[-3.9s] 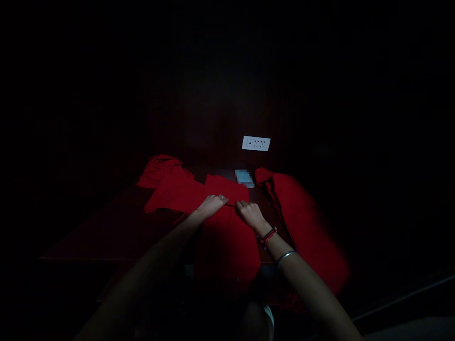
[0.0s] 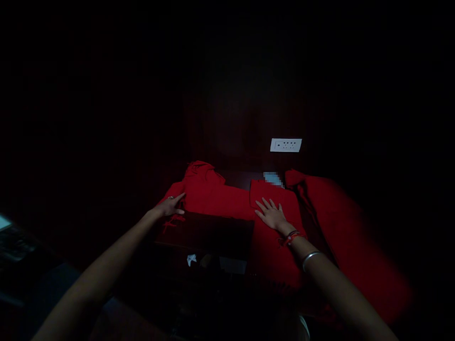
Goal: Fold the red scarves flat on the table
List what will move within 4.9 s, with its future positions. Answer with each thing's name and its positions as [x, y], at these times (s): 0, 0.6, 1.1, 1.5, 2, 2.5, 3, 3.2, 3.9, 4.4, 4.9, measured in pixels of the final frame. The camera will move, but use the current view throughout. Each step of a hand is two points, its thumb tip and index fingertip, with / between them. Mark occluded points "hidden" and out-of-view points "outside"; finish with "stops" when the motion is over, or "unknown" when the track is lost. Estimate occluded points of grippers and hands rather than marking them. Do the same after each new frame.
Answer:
red fringed scarf: [255, 208] [253, 210] [255, 210] [256, 210] [258, 211] [263, 214] [267, 216] [268, 213] [265, 214] [267, 208] [267, 212]
left hand: [181, 207]/[183, 192] [214, 204]/[210, 190] unknown

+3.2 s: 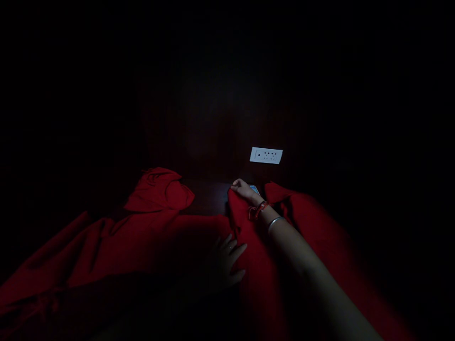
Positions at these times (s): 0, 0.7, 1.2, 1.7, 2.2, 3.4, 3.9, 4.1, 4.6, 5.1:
red fringed scarf: [247, 239] [244, 244] [246, 233] [247, 237] [247, 233] [243, 251] [254, 251] stops
left hand: [243, 274]/[246, 245] [222, 214]/[221, 216] [239, 192]/[241, 182] [243, 185]/[246, 176] [238, 201]/[230, 190] [218, 239]/[217, 223] [245, 227]/[247, 215] [249, 216]/[250, 209] [241, 204]/[241, 200] [220, 240]/[220, 224]
right hand: [234, 186]/[232, 184] [253, 237]/[254, 217] [260, 277]/[244, 266] [261, 283]/[243, 272] [261, 284]/[246, 261] [244, 247]/[242, 226] [285, 281]/[273, 264] [294, 284]/[277, 263] [302, 296]/[282, 278] [281, 271]/[266, 258]

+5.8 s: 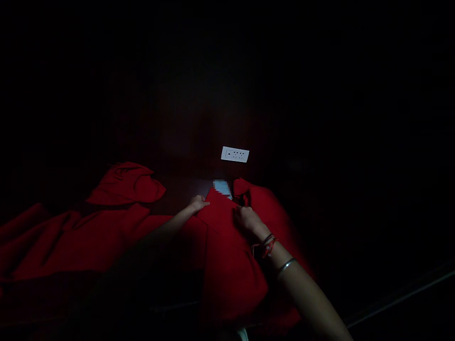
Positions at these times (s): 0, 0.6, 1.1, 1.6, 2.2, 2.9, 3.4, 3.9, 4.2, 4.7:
red fringed scarf: [222, 235] [225, 230] [219, 229] [215, 235] [204, 239] [208, 222] [227, 230] [234, 236] [229, 241] [216, 239]
left hand: [209, 203]/[207, 202] [219, 183]/[220, 182] [206, 193]/[207, 185] [198, 238]/[196, 224] [110, 224]/[95, 211] [209, 201]/[203, 177] [179, 207]/[181, 199] [214, 221]/[215, 204] [198, 224]/[200, 207] [191, 216]/[190, 202]
right hand: [237, 213]/[236, 212] [234, 189]/[233, 190] [227, 196]/[229, 187] [218, 232]/[220, 219] [205, 236]/[208, 220] [225, 197]/[223, 190] [259, 192]/[260, 183] [269, 198]/[269, 185] [220, 231]/[217, 217] [206, 227]/[205, 214]

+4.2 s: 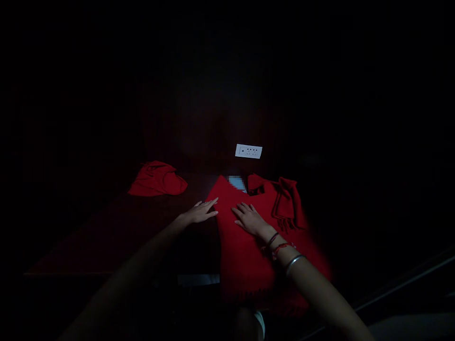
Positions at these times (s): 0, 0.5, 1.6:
red fringed scarf: [245, 232] [233, 230] [219, 215]
left hand: [217, 214]/[218, 199] [211, 207]/[209, 195] [196, 202]/[204, 196]
right hand: [236, 220]/[233, 208] [224, 216]/[223, 206] [278, 181]/[275, 180]

